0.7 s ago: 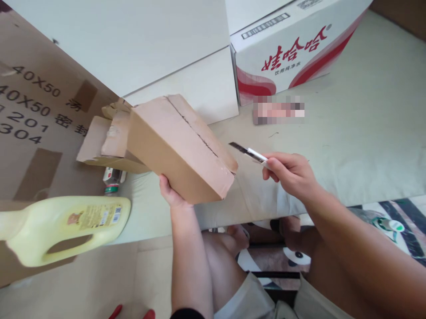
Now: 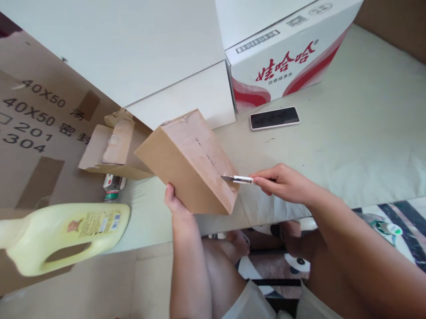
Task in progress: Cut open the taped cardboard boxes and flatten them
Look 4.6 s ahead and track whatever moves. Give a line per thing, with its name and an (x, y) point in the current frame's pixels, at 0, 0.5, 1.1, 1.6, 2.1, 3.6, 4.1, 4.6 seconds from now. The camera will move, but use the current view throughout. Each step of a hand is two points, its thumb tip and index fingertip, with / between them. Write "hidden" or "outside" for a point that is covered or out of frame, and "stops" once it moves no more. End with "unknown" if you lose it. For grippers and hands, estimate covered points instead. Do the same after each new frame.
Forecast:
small brown cardboard box: (188, 162) (182, 157) (216, 151) (217, 149) (222, 152) (227, 183) (216, 169) (223, 165)
white utility knife: (242, 180) (260, 158) (275, 181) stops
left hand: (166, 183)/(178, 172) (161, 175)/(174, 164) (171, 173)/(183, 164) (183, 172)/(188, 162) (202, 176)/(198, 163) unknown
right hand: (252, 181)/(248, 191) (266, 161)/(260, 159) (247, 184)/(241, 154) (247, 182)/(244, 151) (245, 183)/(247, 148) (281, 157)/(277, 154) (270, 149)/(276, 138) (267, 172)/(270, 171)

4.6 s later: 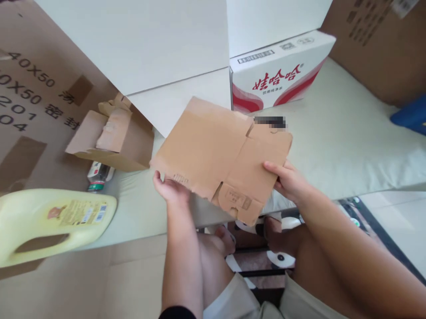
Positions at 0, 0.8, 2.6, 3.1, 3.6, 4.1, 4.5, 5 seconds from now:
small brown cardboard box: (220, 159) (341, 35) stops
small brown cardboard box: (114, 137) (114, 137) (163, 158) (221, 176) (226, 179) (217, 148) (224, 161) (216, 166)
left hand: (155, 169)/(171, 162) (151, 169)/(166, 165) (110, 206)/(106, 206) (144, 176)/(169, 167) (184, 161)/(189, 156) (170, 162)/(184, 163) (203, 172)/(208, 185) (195, 164)/(198, 157)

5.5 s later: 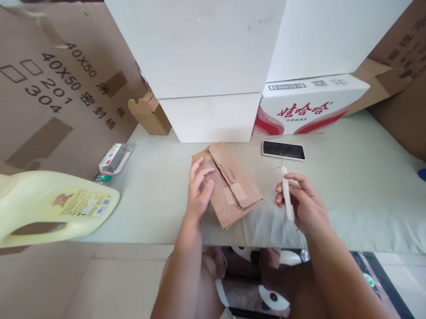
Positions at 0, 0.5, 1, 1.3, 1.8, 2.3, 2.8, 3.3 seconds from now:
white utility knife: (286, 192) (284, 229) (276, 225) (340, 231) (271, 201) stops
small brown cardboard box: (226, 183) (231, 184) (228, 185) (228, 186) (222, 170) (226, 169) (233, 174) (247, 181)
left hand: (213, 180)/(215, 172) (215, 180)/(219, 173) (213, 180)/(218, 173) (208, 181)/(213, 173) (194, 172)/(200, 171) (197, 168)/(200, 172) (195, 168)/(202, 173) (198, 171)/(213, 179)
right hand: (284, 186)/(282, 176) (253, 212)/(246, 203) (249, 205)/(244, 202) (300, 207)/(289, 213) (263, 203)/(254, 187) (249, 201)/(244, 188) (245, 200)/(241, 187) (268, 224)/(262, 211)

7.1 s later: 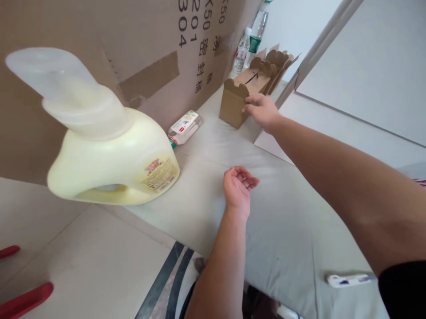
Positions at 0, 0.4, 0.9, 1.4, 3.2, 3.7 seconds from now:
small brown cardboard box: hidden (291, 205) outside hidden outside outside
left hand: (233, 169)/(241, 172) (225, 176)/(228, 168) (370, 216)/(339, 184) (385, 220)/(356, 210) (349, 231)/(323, 215) (387, 252)/(358, 223)

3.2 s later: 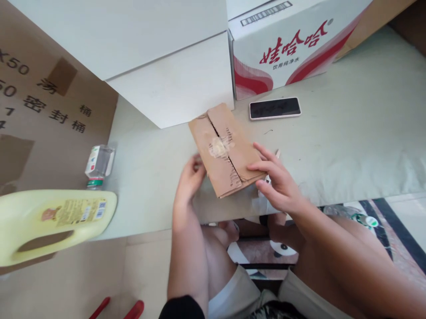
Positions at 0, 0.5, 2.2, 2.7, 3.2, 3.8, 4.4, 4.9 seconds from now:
white utility knife: (272, 170) (270, 178) (347, 158) (300, 177) (302, 180) (294, 182) (346, 183) (280, 146)
small brown cardboard box: (226, 151) (223, 153) (250, 155) (249, 157) (248, 159) (250, 157) (256, 157) (223, 154)
left hand: (202, 160)/(202, 156) (206, 161)/(208, 148) (234, 166)/(234, 148) (242, 168)/(241, 150) (242, 168)/(241, 152) (242, 168)/(242, 152) (240, 168)/(241, 152) (193, 159)/(198, 150)
right hand: (255, 183)/(246, 169) (259, 172)/(261, 166) (394, 150)/(322, 137) (259, 162)/(258, 153) (260, 162)/(257, 157) (261, 166)/(257, 165) (285, 176)/(271, 166) (277, 156)/(278, 141)

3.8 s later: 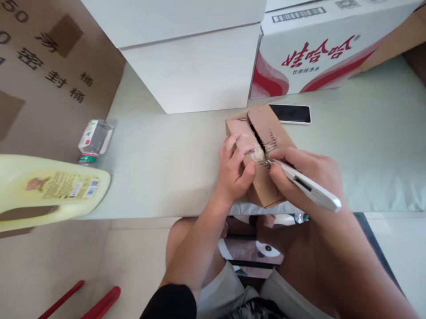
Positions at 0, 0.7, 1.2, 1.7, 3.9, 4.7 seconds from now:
white utility knife: (306, 184) (361, 190) (285, 150) (284, 159) stops
small brown cardboard box: (264, 154) (270, 155) (230, 149) (231, 147) (238, 149) (300, 117)
left hand: (255, 164)/(255, 149) (254, 163)/(254, 148) (202, 149)/(208, 141) (200, 149)/(211, 149) (188, 142)/(195, 142) (170, 142)/(188, 139)
right hand: (276, 164)/(271, 163) (299, 176)/(285, 166) (284, 159)/(285, 145) (263, 163)/(254, 147) (323, 147)/(306, 154) (379, 166)/(363, 170)

